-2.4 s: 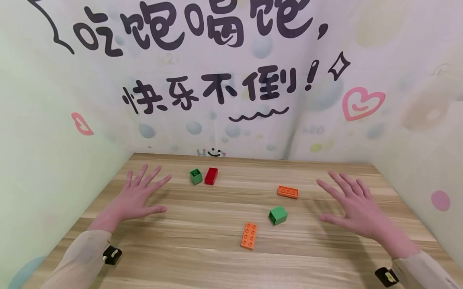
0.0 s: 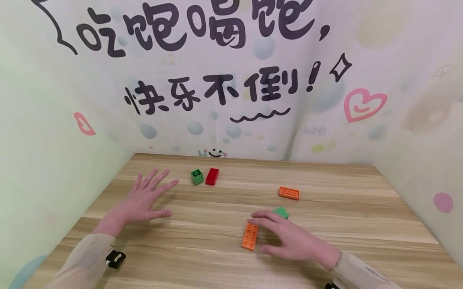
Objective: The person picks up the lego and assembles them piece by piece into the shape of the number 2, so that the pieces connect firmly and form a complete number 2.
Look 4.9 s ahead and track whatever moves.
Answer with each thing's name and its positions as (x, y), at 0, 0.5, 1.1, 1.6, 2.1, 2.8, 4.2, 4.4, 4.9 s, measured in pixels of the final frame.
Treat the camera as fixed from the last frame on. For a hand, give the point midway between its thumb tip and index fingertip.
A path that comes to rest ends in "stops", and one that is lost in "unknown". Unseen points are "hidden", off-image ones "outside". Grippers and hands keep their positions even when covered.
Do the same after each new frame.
left hand: (175, 197) (174, 197) (175, 196) (180, 189) (184, 183) (187, 179) (195, 176) (197, 176) (199, 178)

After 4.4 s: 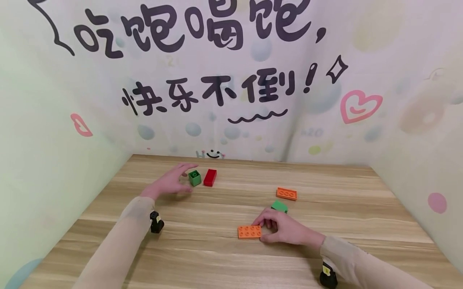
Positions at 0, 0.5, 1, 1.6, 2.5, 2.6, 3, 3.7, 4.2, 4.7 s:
square green lego brick: (195, 178) (195, 178) (191, 181) (191, 184) (195, 186) (195, 186) (196, 188) (195, 197) stops
left hand: (195, 177) (197, 179) (194, 181) (192, 185) (198, 186) (198, 186) (199, 189) (197, 197) stops

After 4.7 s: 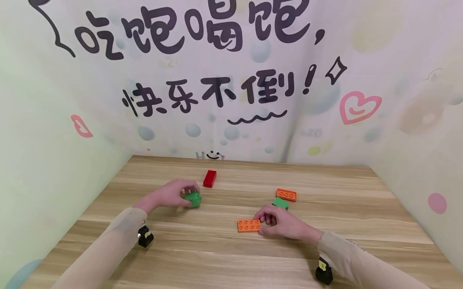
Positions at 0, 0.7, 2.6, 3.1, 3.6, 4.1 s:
square green lego brick: (193, 200) (201, 196) (229, 206) (236, 212) (241, 215) (241, 216)
left hand: (195, 199) (202, 194) (228, 205) (235, 209) (240, 214) (241, 213)

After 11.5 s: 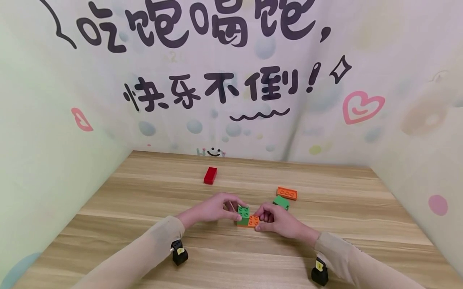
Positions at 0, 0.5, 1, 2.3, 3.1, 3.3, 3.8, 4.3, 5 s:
left hand: (244, 213) (244, 212) (244, 213) (231, 188) (220, 176) (216, 176) (210, 175) (209, 177) (208, 180)

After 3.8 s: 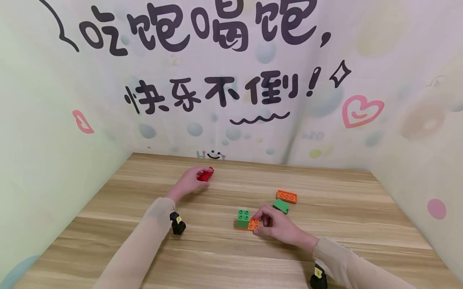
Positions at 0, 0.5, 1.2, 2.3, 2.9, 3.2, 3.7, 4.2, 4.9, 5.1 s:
long red lego brick: (206, 176) (208, 178) (209, 182) (211, 180) (210, 183) (210, 185) (210, 184) (212, 185) (221, 186) (223, 186)
left hand: (210, 178) (209, 180) (208, 183) (211, 181) (209, 183) (209, 185) (208, 185) (211, 185) (217, 187) (218, 187)

